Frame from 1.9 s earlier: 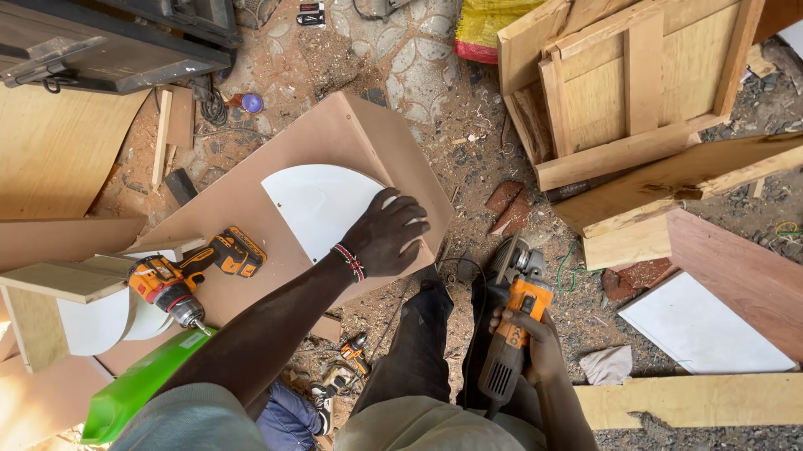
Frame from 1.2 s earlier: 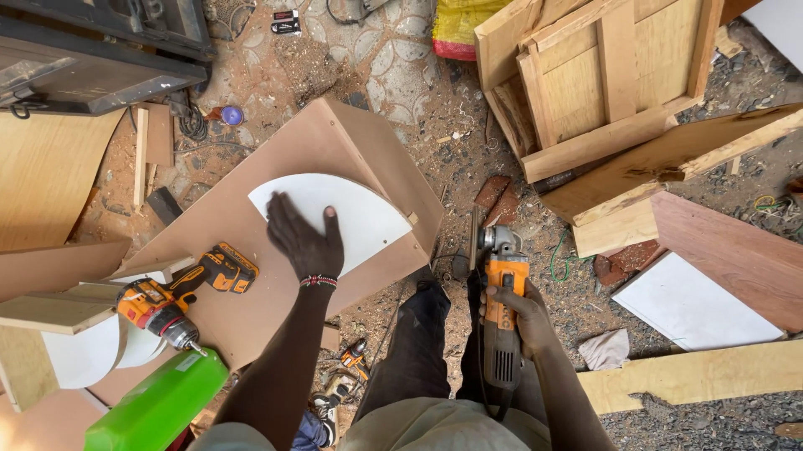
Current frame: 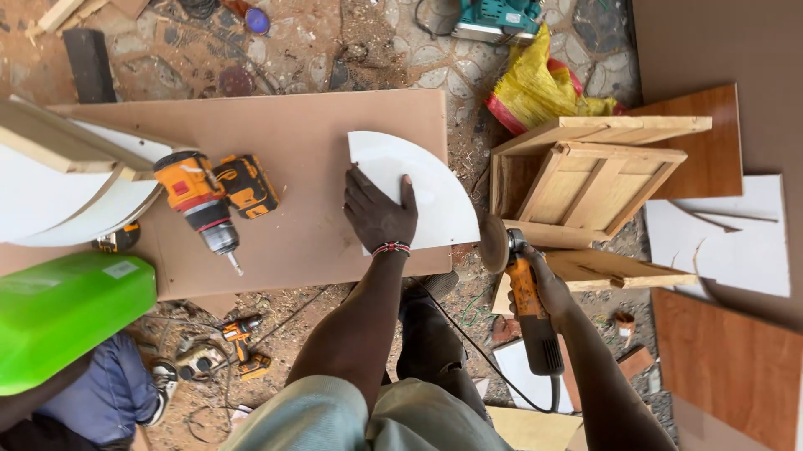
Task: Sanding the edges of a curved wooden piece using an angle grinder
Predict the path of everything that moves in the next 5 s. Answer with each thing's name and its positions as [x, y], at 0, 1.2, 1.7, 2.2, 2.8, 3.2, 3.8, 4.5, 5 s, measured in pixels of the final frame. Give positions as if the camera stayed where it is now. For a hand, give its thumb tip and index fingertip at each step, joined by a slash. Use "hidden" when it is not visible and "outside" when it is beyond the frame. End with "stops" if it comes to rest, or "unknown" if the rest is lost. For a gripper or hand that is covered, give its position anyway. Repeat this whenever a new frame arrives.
white quarter-circle wooden piece: [412, 192] [379, 188] stops
orange angle grinder: [527, 298] [515, 284] [521, 271] [525, 257] [516, 290] [523, 274] [521, 267] [516, 294] [519, 277]
left hand: [405, 175]/[352, 166] [388, 174]/[340, 162] stops
right hand: [527, 248]/[514, 284] [503, 234]/[496, 271] [506, 223]/[501, 260] [508, 209]/[505, 247] [504, 240]/[497, 275] [510, 230]/[504, 262] [506, 219]/[504, 259] [513, 248]/[498, 282] [510, 231]/[502, 267]

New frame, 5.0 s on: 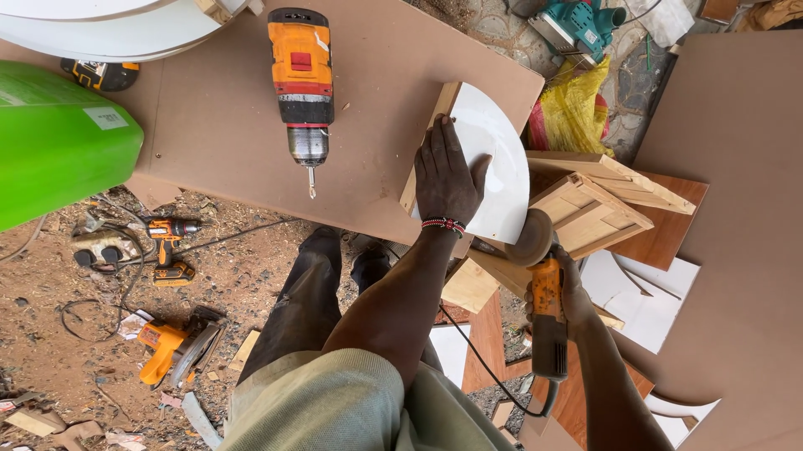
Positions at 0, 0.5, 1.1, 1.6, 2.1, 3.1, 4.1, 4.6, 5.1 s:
orange angle grinder: [546, 293] [560, 274] [536, 309] [545, 299] [569, 266] [587, 114] [549, 51] [597, 116] [594, 219]
left hand: [491, 153]/[447, 117] [492, 151]/[448, 116] [490, 152]/[448, 118] [491, 151]/[448, 117] [492, 148]/[449, 114] [483, 142]/[447, 108] [477, 141]/[445, 106] [477, 141]/[444, 108] [484, 144]/[446, 111]
right hand: [558, 250]/[529, 277] [567, 229]/[540, 265] [553, 267]/[520, 295] [561, 257]/[524, 282] [571, 220]/[547, 256] [551, 62]/[561, 88] [494, 18]/[528, 28] [561, 66]/[570, 121] [584, 169]/[569, 216]

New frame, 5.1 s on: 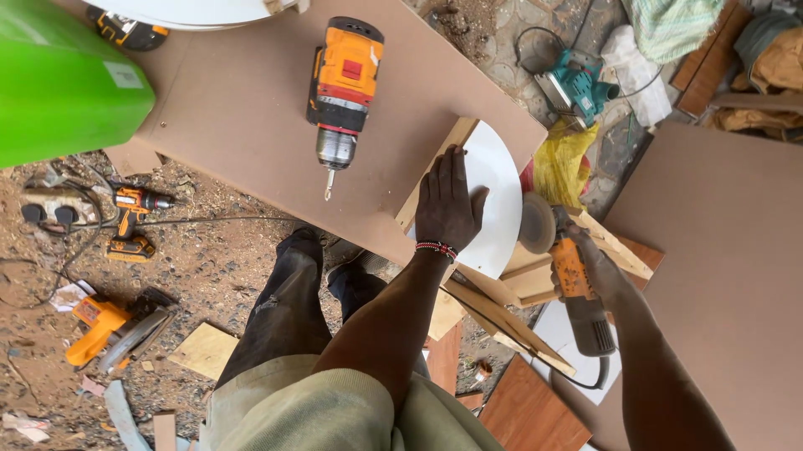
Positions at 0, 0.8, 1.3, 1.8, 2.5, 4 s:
orange angle grinder: [571, 273] [509, 343] [507, 343] [518, 336] [528, 333] [482, 329]
right hand: [570, 227]/[549, 266] [528, 308]/[493, 326] [527, 306]/[493, 322] [540, 303]/[503, 319] [548, 293]/[514, 316] [515, 313]/[473, 310]

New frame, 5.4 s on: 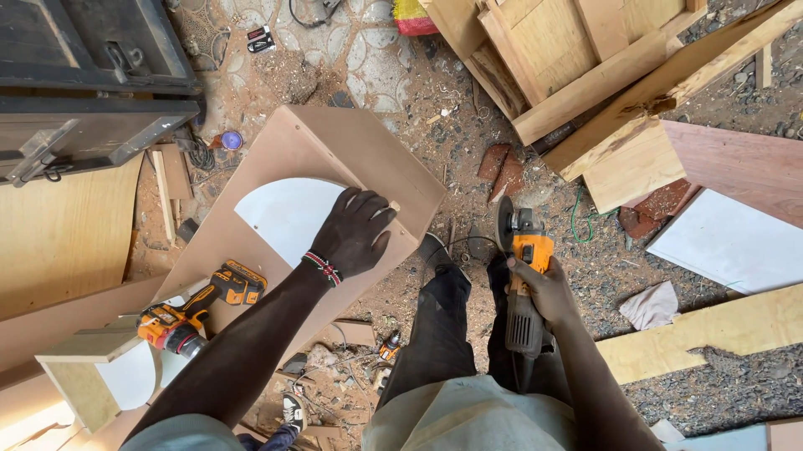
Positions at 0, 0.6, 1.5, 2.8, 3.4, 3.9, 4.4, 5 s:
white quarter-circle wooden piece: [301, 222] [317, 231] [280, 318] [247, 336] [301, 252] [298, 268] [337, 255] [332, 253]
orange angle grinder: [526, 276] [531, 311] [524, 338] [568, 391] [650, 443] [636, 426] [593, 367] [487, 252]
left hand: [389, 230]/[395, 212] [298, 224]/[278, 188] [280, 346]/[229, 307] [303, 386]/[282, 362] [344, 260]/[337, 230] [348, 271]/[343, 252] [393, 262]/[390, 236] [327, 205]/[300, 205]
right hand: [499, 255]/[519, 263] [517, 286]/[529, 289] [514, 321]/[522, 318] [575, 380]/[573, 374] [646, 440]/[665, 405] [634, 415]/[624, 397] [598, 354]/[594, 338] [464, 243]/[489, 241]

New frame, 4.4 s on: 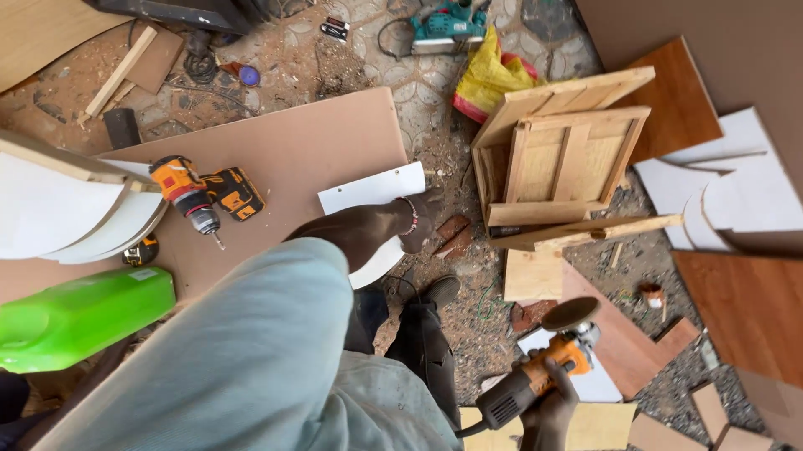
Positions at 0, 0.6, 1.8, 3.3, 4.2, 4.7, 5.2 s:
orange angle grinder: [540, 370] [505, 266] [461, 204] [457, 204] [456, 204] [476, 244] [530, 396]
left hand: [420, 247]/[424, 227] [398, 178]/[371, 165] [388, 174]/[370, 170] [387, 174]/[371, 170] [387, 175]/[370, 169] [390, 176]/[374, 170] [403, 244]/[422, 251]
right hand: [549, 359]/[544, 351] [499, 251]/[502, 261] [465, 173]/[449, 202] [464, 177]/[451, 199] [463, 171]/[448, 194] [481, 231]/[476, 242] [529, 379]/[529, 380]

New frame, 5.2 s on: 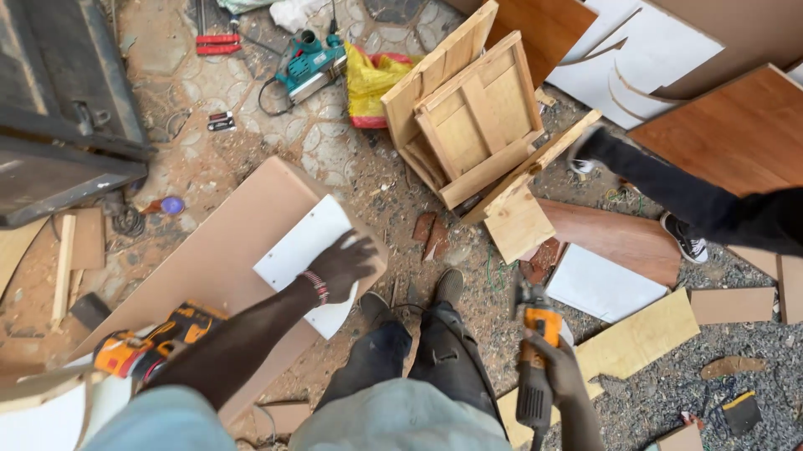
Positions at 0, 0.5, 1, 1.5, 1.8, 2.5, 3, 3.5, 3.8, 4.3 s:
white quarter-circle wooden piece: [309, 263] [289, 246] [282, 253] [299, 250] [298, 247] [300, 234] stops
orange angle grinder: [536, 351] [549, 415] [541, 393] [532, 387] [516, 338] [437, 247] [414, 233] [415, 235] [413, 237] [430, 236]
left hand: [352, 281]/[372, 277] [325, 272]/[328, 249] [319, 247]/[303, 222] [341, 219]/[318, 212] [328, 234]/[288, 215] [322, 221]/[277, 206] [322, 221]/[281, 205] stops
right hand: [526, 336]/[529, 335] [552, 399]/[548, 398] [540, 378]/[533, 375] [528, 379]/[523, 368] [506, 335]/[506, 323] [434, 216]/[431, 239] [405, 210]/[414, 240] [405, 215]/[409, 238] [403, 217]/[408, 240] [419, 214]/[426, 236]

